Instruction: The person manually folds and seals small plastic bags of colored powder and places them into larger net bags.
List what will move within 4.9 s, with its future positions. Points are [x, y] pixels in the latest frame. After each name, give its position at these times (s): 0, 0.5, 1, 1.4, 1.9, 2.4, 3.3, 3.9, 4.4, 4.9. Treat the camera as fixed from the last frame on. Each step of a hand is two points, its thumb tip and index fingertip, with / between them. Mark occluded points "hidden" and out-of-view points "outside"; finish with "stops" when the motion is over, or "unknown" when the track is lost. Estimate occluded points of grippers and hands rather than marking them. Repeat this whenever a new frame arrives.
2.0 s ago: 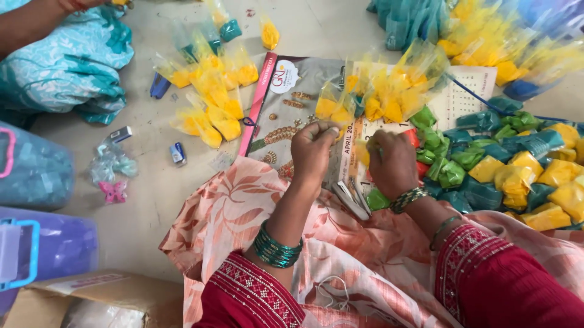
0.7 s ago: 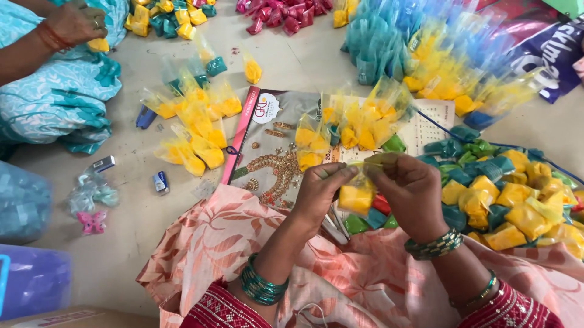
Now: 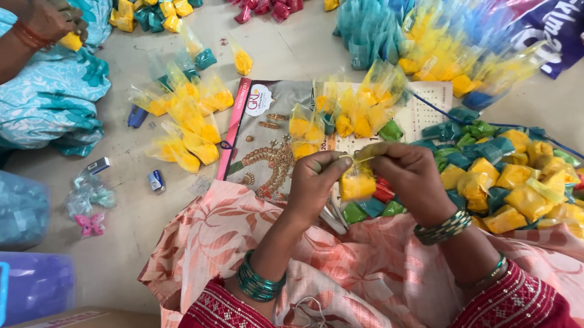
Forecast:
small yellow powder bag: [357, 185] [356, 182] [353, 182] [345, 183] [349, 182] [349, 174] [336, 182] [331, 185] [354, 184] [354, 179]
left hand: [348, 162]/[353, 164] [346, 160]/[351, 160] [352, 158]/[350, 162] [338, 160]/[346, 163] [339, 160]/[344, 164] [342, 153]/[343, 156] [310, 145]/[313, 140] [315, 152]/[321, 145] [355, 170]/[348, 176] [352, 162]/[349, 172]
right hand: [375, 162]/[365, 156] [363, 159]/[359, 153] [366, 160]/[360, 151] [363, 165]/[356, 160] [365, 171]/[356, 164] [355, 159]/[354, 155] [342, 177]/[342, 177] [342, 177]/[343, 178] [361, 167]/[361, 168] [365, 165]/[366, 162]

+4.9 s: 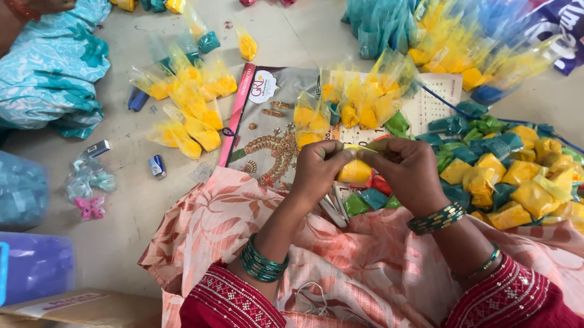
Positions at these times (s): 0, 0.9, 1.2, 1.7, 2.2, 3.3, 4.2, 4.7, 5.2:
small yellow powder bag: [354, 169] [356, 169] [355, 167] [353, 162] [347, 164] [332, 148] [326, 151] [330, 154] [332, 156]
silver and white stapler: [333, 210] [333, 210] [333, 210] [333, 210] [333, 210] [333, 210] [355, 172] [360, 173] [361, 175]
left hand: [352, 152]/[350, 162] [336, 147]/[342, 154] [340, 147]/[345, 153] [345, 153]/[341, 151] [348, 161]/[345, 155] [337, 137]/[337, 135] [334, 143]/[338, 137] [344, 150]/[346, 146] [348, 153]/[347, 151]
right hand: [366, 155]/[367, 152] [376, 163]/[361, 155] [376, 163]/[359, 154] [376, 161]/[361, 150] [363, 165]/[357, 156] [356, 151]/[352, 151] [357, 185]/[346, 168] [360, 187]/[350, 168] [359, 189]/[348, 169]

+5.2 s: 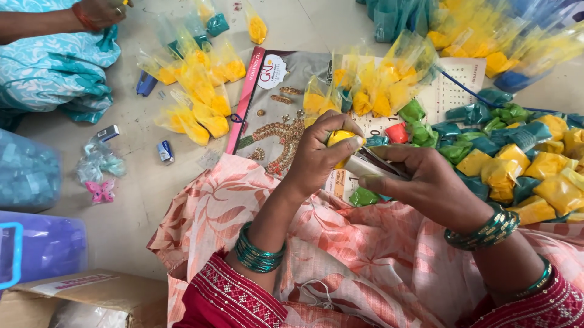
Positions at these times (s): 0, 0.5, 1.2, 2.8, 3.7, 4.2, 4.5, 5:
silver and white stapler: [372, 166] [370, 166] [384, 162] [342, 211] stops
small yellow powder bag: [381, 104] [381, 104] [381, 104] [381, 104] [360, 128] [375, 142] [390, 148] [386, 128]
left hand: [359, 143]/[358, 141] [356, 143]/[362, 144] [362, 152]/[365, 141] [319, 133]/[321, 138] [346, 144]/[350, 122] [357, 145]/[366, 139] [363, 148]/[375, 153] [350, 135]/[378, 146]
right hand: [370, 181]/[360, 160] [372, 179]/[359, 158] [369, 169]/[366, 151] unknown

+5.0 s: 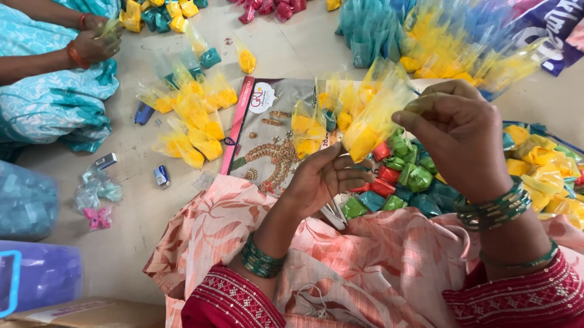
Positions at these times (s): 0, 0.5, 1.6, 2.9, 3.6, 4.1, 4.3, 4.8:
small yellow powder bag: [367, 135] [368, 131] [381, 130] [370, 155] [370, 155] [360, 153] [357, 148] [354, 157]
left hand: [336, 143]/[362, 152] [349, 152]/[347, 155] [350, 152]/[348, 145] [369, 162]/[361, 152] [367, 162]/[358, 155] [356, 154]/[346, 156] [354, 152]/[344, 154] [361, 158]/[353, 149]
right hand: [400, 122]/[407, 116] [408, 114]/[417, 104] [365, 154]/[363, 137] [355, 178]/[356, 161] [353, 181]/[355, 163] [360, 182]/[360, 158] [399, 154]/[400, 126] [368, 145]/[378, 138]

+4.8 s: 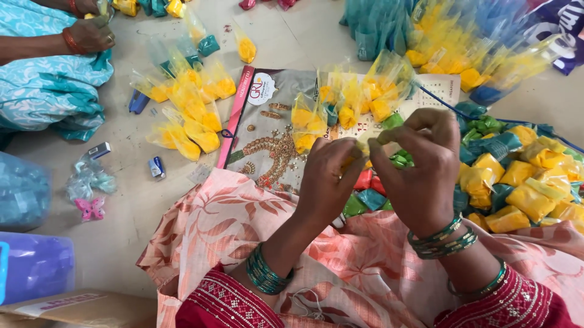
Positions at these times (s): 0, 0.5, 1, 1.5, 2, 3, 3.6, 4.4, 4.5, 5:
small yellow powder bag: [358, 159] [353, 156] [349, 162] [347, 156] [357, 168] [352, 162] [357, 163] [356, 166] [357, 165] [356, 175]
left hand: [365, 159]/[357, 150] [336, 143]/[331, 145] [337, 142]/[335, 142] [329, 137]/[327, 138] [340, 144]/[342, 144] [339, 141]/[339, 142] [339, 139]/[339, 139] [341, 141]/[341, 140] [339, 140]/[340, 139] [345, 145]/[347, 141]
right hand: [373, 147]/[384, 139] [383, 161]/[384, 146] [357, 149]/[362, 139] [362, 163]/[364, 149] [361, 149]/[366, 135] [368, 149]/[396, 113] [364, 147]/[367, 139] [357, 149]/[376, 123] [375, 138]/[373, 122] [367, 144]/[373, 132]

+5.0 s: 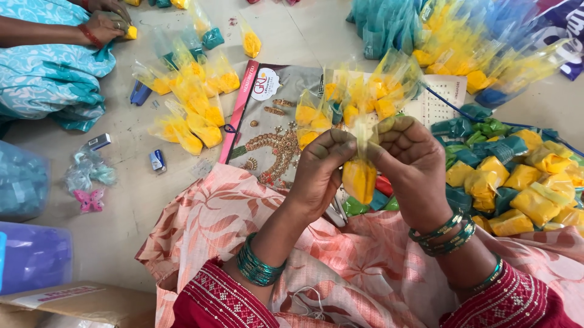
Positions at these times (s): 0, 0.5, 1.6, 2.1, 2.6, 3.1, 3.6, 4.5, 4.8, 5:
small yellow powder bag: [360, 175] [361, 174] [362, 165] [354, 167] [347, 162] [358, 172] [353, 172] [346, 172] [352, 172] [350, 168]
left hand: [349, 145]/[351, 141] [357, 149]/[353, 145] [357, 148]/[347, 138] [352, 145]/[351, 141] [338, 137]/[335, 136] [350, 146]/[350, 131] [342, 139]/[350, 137] [344, 140]/[352, 144] [347, 139]/[348, 148] [340, 138]/[340, 144]
right hand: [372, 144]/[378, 132] [377, 138]/[381, 134] [382, 141]/[394, 128] [372, 149]/[384, 136] [361, 157]/[369, 138] [369, 148]/[367, 141] [376, 151]/[381, 133] [372, 161]/[373, 142] [374, 148]/[375, 142] [372, 148]/[374, 131]

